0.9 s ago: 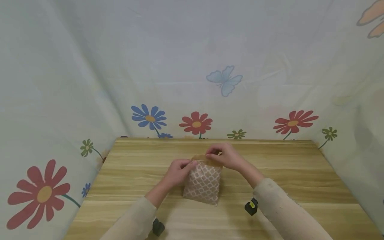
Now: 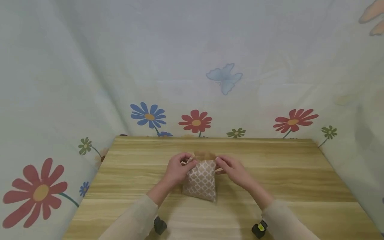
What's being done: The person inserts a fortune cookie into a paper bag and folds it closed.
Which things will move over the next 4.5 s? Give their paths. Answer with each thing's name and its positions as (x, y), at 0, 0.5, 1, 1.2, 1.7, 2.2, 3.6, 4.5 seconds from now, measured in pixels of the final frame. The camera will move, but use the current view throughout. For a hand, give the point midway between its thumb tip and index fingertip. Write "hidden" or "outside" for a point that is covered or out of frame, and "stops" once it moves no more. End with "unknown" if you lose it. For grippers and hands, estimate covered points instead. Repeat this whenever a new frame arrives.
right hand: (209, 160) (206, 165) (205, 164) (205, 165) (205, 166) (205, 165) (208, 166) (210, 165)

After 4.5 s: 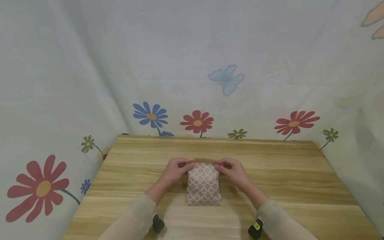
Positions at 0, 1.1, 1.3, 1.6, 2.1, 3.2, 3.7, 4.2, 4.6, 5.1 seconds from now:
right hand: (211, 166) (213, 167) (212, 167) (213, 167) (210, 161) (202, 167) (206, 167) (212, 168) (216, 168) (216, 169)

